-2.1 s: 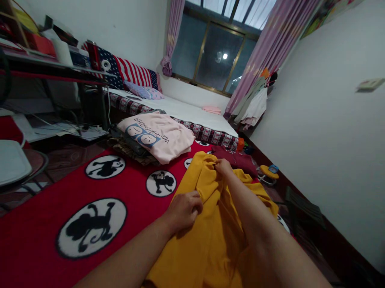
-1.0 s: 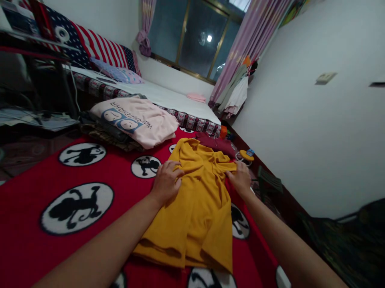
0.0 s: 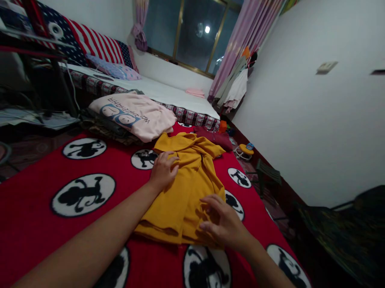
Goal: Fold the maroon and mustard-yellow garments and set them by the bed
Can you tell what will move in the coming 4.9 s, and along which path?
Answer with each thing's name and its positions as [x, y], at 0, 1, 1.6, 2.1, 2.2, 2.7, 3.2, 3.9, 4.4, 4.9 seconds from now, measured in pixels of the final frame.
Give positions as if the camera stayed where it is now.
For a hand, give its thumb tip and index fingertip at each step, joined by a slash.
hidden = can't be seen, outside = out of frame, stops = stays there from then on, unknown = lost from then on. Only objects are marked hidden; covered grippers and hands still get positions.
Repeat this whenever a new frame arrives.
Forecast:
mustard-yellow garment: [188, 186] [187, 195] [187, 199] [185, 197] [186, 195] [177, 189] [191, 191] [186, 202] [182, 200] [177, 200]
left hand: [176, 165]/[179, 160] [160, 194]/[164, 190] [185, 173]/[192, 167] [184, 146]/[182, 147] [185, 138]/[183, 138] [169, 121]/[171, 115] [193, 178]/[198, 169] [196, 183]/[202, 182] [188, 170]/[191, 167] [173, 165]/[172, 160]
right hand: [201, 222]/[200, 202] [230, 237]/[225, 242] [207, 247]/[203, 232] [212, 227]/[216, 236] [215, 225]/[220, 235] [190, 214]/[187, 208] [213, 149]/[215, 145] [197, 144]/[197, 141] [200, 162]/[198, 158] [185, 170]/[184, 170]

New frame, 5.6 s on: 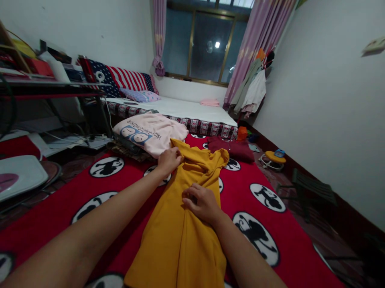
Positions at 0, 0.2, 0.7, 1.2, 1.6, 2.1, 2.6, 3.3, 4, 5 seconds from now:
mustard-yellow garment: [180, 218] [180, 217] [188, 214] [188, 219] [189, 220] [193, 226] [192, 219] [196, 210] [199, 200] [197, 199]
left hand: [179, 156]/[180, 155] [177, 152]/[176, 143] [189, 134]/[188, 134] [181, 188]/[181, 172] [177, 180]/[173, 186] [186, 209]/[184, 200] [192, 173]/[193, 174] [196, 177]/[195, 177] [196, 179]/[197, 178] [196, 176]/[197, 171]
right hand: [185, 200]/[184, 199] [185, 200]/[184, 198] [195, 183]/[194, 181] [206, 178]/[209, 174] [202, 185]/[200, 184] [206, 178]/[210, 171] [220, 175]/[220, 170] [214, 162]/[211, 160] unknown

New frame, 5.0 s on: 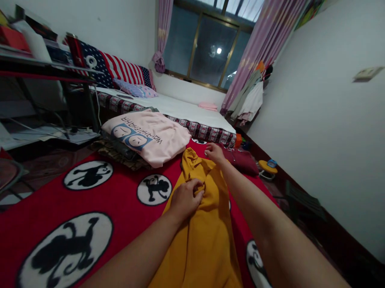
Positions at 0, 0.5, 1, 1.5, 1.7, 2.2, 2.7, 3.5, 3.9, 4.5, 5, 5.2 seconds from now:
mustard-yellow garment: [203, 222] [204, 225] [201, 236] [193, 253] [191, 255] [194, 261] [196, 257] [197, 257] [197, 252] [196, 263] [196, 259] [196, 258]
left hand: [202, 192]/[203, 186] [198, 193]/[201, 190] [194, 185]/[195, 182] [191, 182]/[190, 176] [191, 183]/[193, 179] [192, 184]/[193, 180] [192, 188]/[196, 183] [191, 187]/[195, 186] stops
right hand: [206, 153]/[206, 148] [222, 155]/[222, 153] [210, 166]/[216, 163] [219, 250]/[202, 244] [212, 276]/[200, 270] [220, 284]/[203, 276] [229, 223]/[225, 219] [226, 213]/[222, 201] [222, 272]/[211, 256] outside [225, 227]/[222, 219] [215, 232]/[221, 213]

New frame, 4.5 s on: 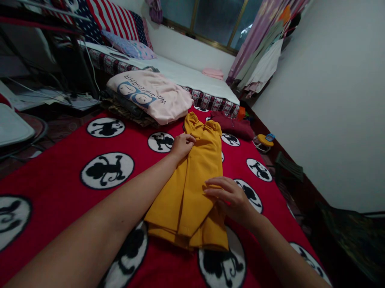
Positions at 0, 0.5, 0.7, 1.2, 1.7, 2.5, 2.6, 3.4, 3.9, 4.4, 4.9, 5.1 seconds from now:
mustard-yellow garment: [194, 186] [194, 187] [194, 186] [194, 184] [195, 184] [196, 187] [196, 186] [195, 194] [206, 150] [200, 150] stops
left hand: [192, 143]/[196, 142] [193, 144]/[196, 143] [193, 144]/[196, 143] [192, 144]/[195, 142] [192, 141]/[196, 140] [187, 162]/[197, 167] [176, 162]/[190, 166] unknown
right hand: [214, 198]/[204, 197] [217, 164]/[216, 163] [210, 169]/[215, 160] [214, 216]/[206, 220] [214, 179]/[211, 178] [223, 200]/[214, 190] [231, 202]/[219, 188] [212, 226]/[202, 215] [219, 143]/[226, 131] [208, 150]/[208, 142] stops

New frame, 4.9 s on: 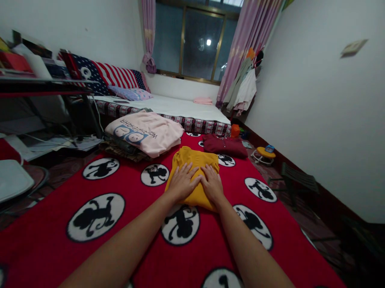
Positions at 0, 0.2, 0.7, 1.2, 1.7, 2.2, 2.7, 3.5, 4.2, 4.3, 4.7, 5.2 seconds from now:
mustard-yellow garment: [195, 178] [194, 176] [193, 177] [192, 178] [193, 172] [194, 188] [192, 176] [192, 177] [190, 180] [190, 180] [194, 183] [190, 186]
left hand: [201, 177]/[199, 168] [192, 170]/[191, 163] [174, 169]/[173, 161] [180, 165]/[167, 156] [173, 163]/[179, 156] [176, 163]/[175, 155] [177, 158]/[175, 143] [182, 191]/[193, 188] [199, 185]/[200, 172] [200, 185]/[200, 172] [200, 186]/[200, 174] [183, 167]/[186, 168]
right hand: [201, 175]/[200, 168] [201, 174]/[201, 168] [209, 160]/[211, 154] [201, 160]/[205, 159] [216, 172]/[215, 163] [217, 166]/[218, 164] [212, 161]/[216, 149] [212, 185]/[204, 179] [199, 180]/[200, 169] [200, 178]/[200, 172] [189, 160]/[188, 151] [186, 168]/[189, 162]

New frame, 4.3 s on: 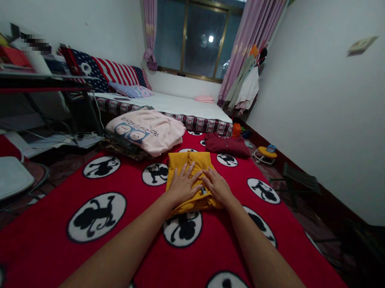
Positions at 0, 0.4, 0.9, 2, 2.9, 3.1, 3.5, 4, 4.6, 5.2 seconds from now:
mustard-yellow garment: [192, 181] [197, 184] [193, 187] hidden [230, 146] stops
pale pink printed sweatshirt: [147, 130] [147, 130] [147, 130] [147, 130] [147, 130] [147, 130] [147, 130] [147, 130] [154, 132] [164, 224]
left hand: [202, 186]/[202, 172] [202, 186]/[202, 175] [185, 167]/[189, 168] [177, 165]/[180, 164] [190, 180]/[189, 172] [194, 189]/[191, 177] [196, 191]/[191, 178] [192, 189]/[192, 181] [155, 137]/[145, 131] outside
right hand: [202, 178]/[202, 172] [191, 160]/[190, 150] [188, 168]/[191, 161] unknown

